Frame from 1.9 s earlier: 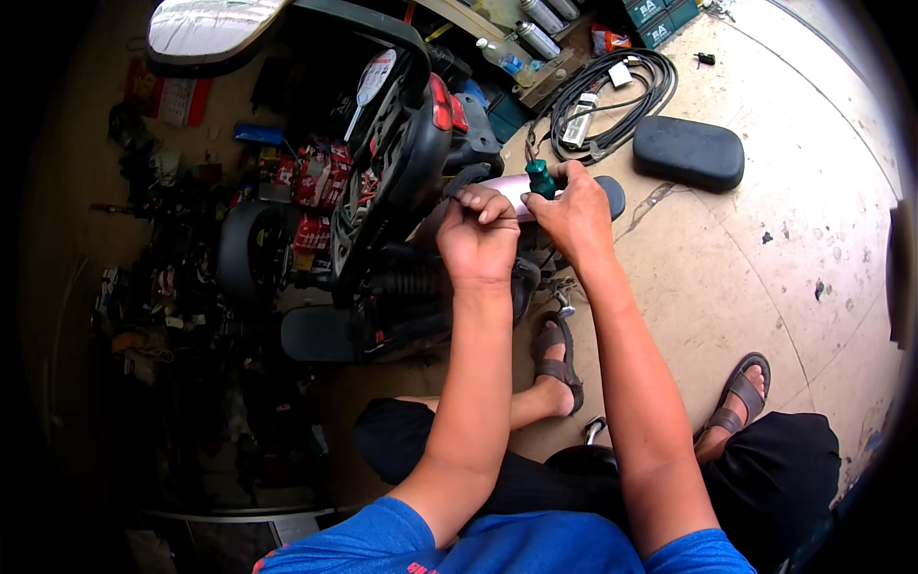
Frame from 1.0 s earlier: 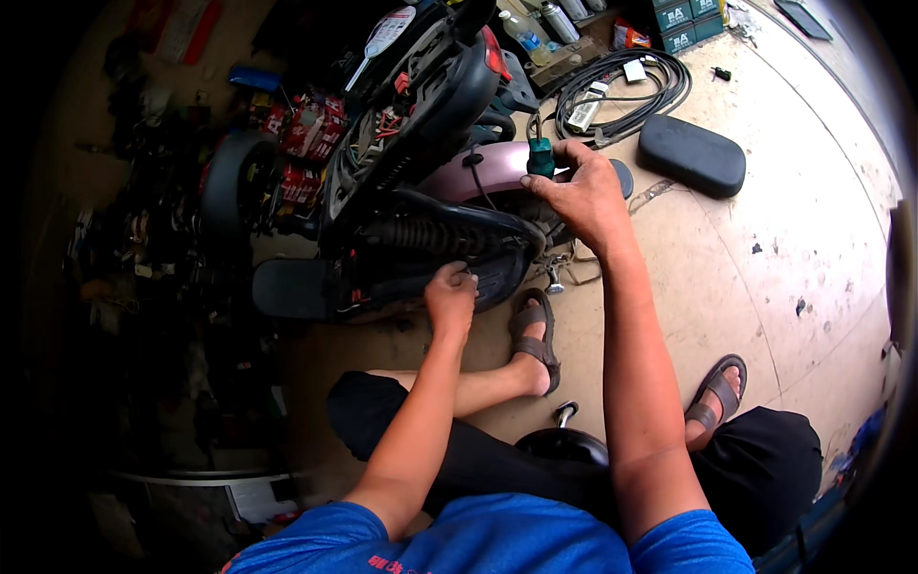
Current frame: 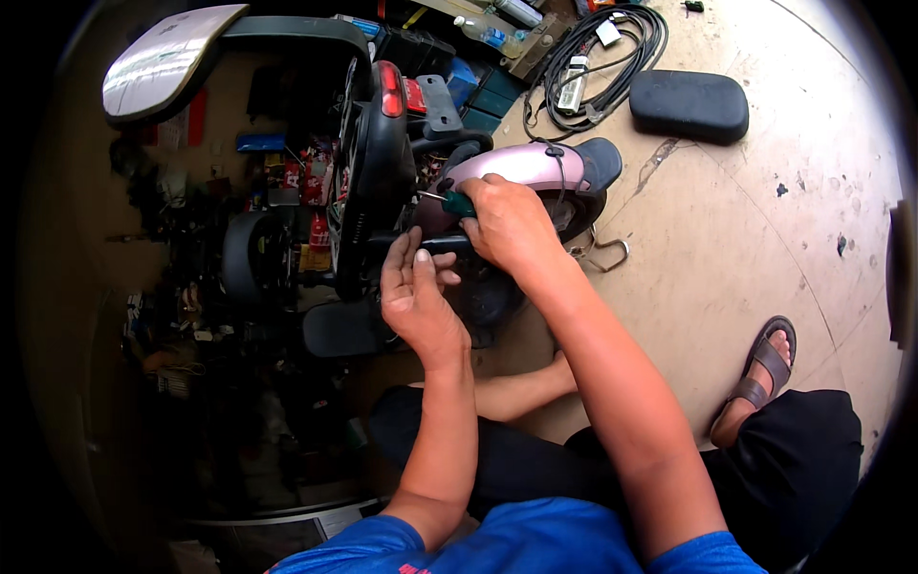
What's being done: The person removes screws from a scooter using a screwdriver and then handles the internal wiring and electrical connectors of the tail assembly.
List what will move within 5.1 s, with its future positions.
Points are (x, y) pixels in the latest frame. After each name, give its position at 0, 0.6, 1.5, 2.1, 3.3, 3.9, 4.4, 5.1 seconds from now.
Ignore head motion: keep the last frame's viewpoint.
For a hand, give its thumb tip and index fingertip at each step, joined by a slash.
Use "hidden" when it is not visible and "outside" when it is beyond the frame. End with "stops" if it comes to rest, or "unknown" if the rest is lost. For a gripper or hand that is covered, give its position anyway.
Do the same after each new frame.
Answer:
short green-handled screwdriver: (456, 204) (443, 206) (450, 197) (450, 199) hidden hidden (466, 192) (472, 189)
left hand: (422, 253)/(412, 234) (372, 248)/(401, 216) (393, 237)/(401, 193) (404, 237)/(401, 201) (432, 192)/(418, 192) (436, 193)/(419, 191) (437, 195)/(420, 191) (434, 205)/(418, 195)
right hand: (474, 221)/(471, 196) (468, 216)/(464, 199) (458, 217)/(458, 196) (461, 217)/(456, 194) (460, 209)/(461, 186) (460, 209)/(464, 182) (465, 210)/(464, 181) (470, 207)/(468, 175)

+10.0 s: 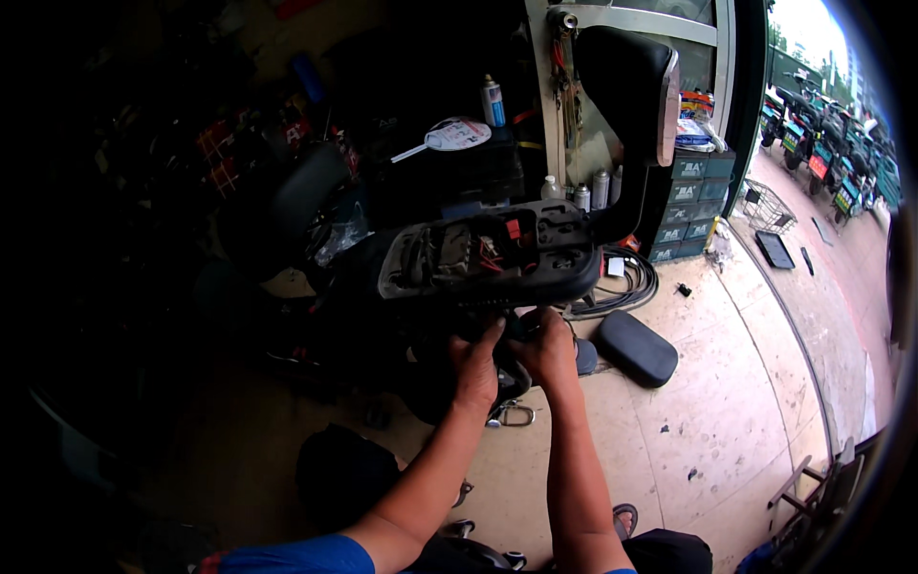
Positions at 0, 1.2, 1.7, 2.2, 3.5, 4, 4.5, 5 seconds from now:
left hand: (505, 321)/(486, 299) (504, 319)/(484, 297) (502, 318)/(484, 297) (502, 320)/(485, 300) (469, 292)/(493, 278) (506, 309)/(518, 292) (526, 307)/(534, 298) (509, 305)/(521, 300)
right hand: (511, 334)/(528, 319) (510, 336)/(527, 316) (511, 339)/(527, 322) (512, 334)/(525, 317) (516, 335)/(530, 320) (521, 336)/(545, 325) (536, 340)/(551, 326) (526, 338)/(536, 323)

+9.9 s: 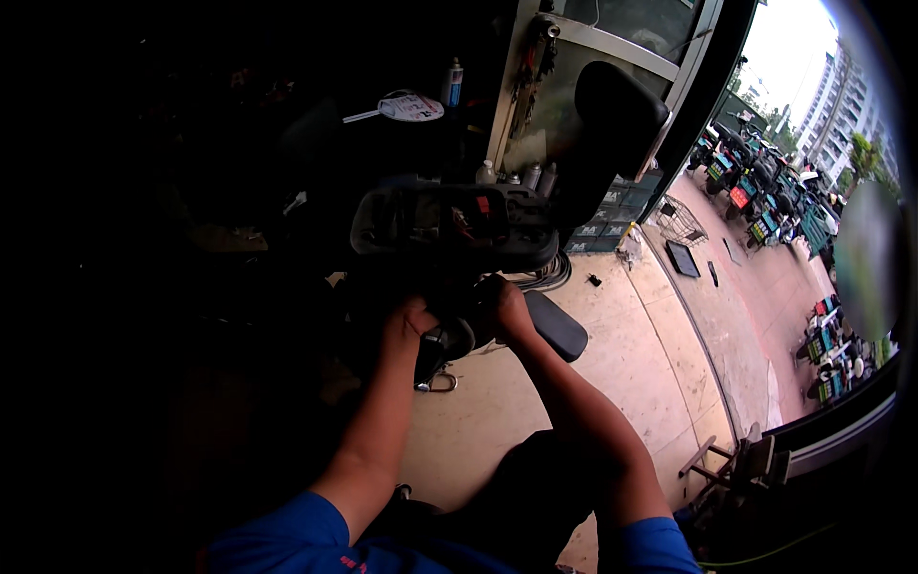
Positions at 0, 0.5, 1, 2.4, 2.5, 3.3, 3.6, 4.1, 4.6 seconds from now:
left hand: (442, 267)/(458, 260) (448, 273)/(463, 266) (431, 291)/(447, 277) (473, 275)/(454, 267) stops
right hand: (461, 305)/(476, 286) (459, 301)/(473, 293) (462, 307)/(475, 297) (472, 306)/(478, 290) stops

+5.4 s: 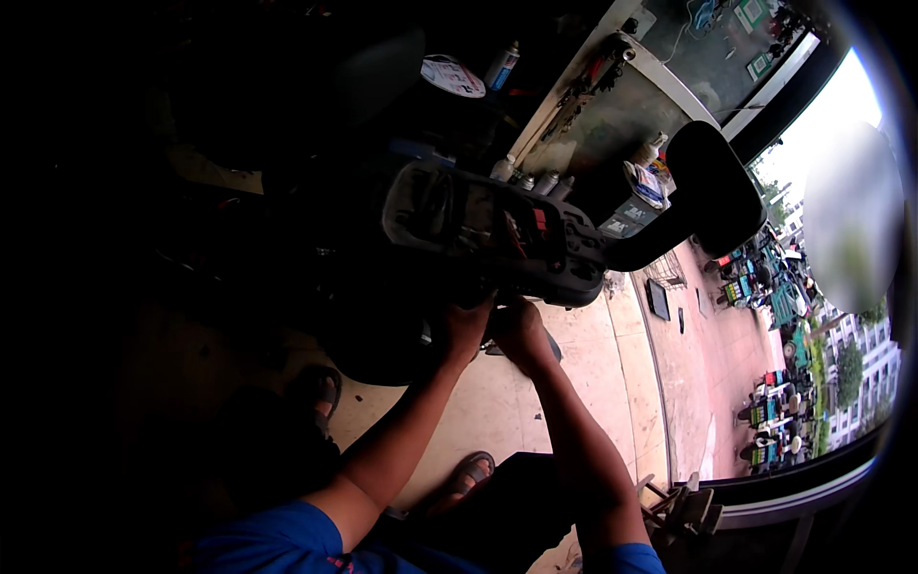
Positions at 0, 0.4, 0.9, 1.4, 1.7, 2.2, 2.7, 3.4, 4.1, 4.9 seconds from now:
left hand: (497, 284)/(476, 273) (499, 287)/(473, 269) (498, 283)/(479, 271) (499, 281)/(482, 271) (499, 282)/(479, 270) (497, 287)/(475, 270) (486, 282)/(468, 270) (471, 281)/(454, 263) (474, 281)/(462, 263) (481, 286)/(458, 264)
right hand: (484, 314)/(491, 302) (481, 315)/(488, 299) (484, 309)/(499, 287) (483, 306)/(493, 290) (484, 309)/(494, 292) (481, 306)/(488, 295) (471, 311)/(486, 291) (463, 307)/(474, 287) (463, 301)/(476, 280) (475, 308)/(480, 294)

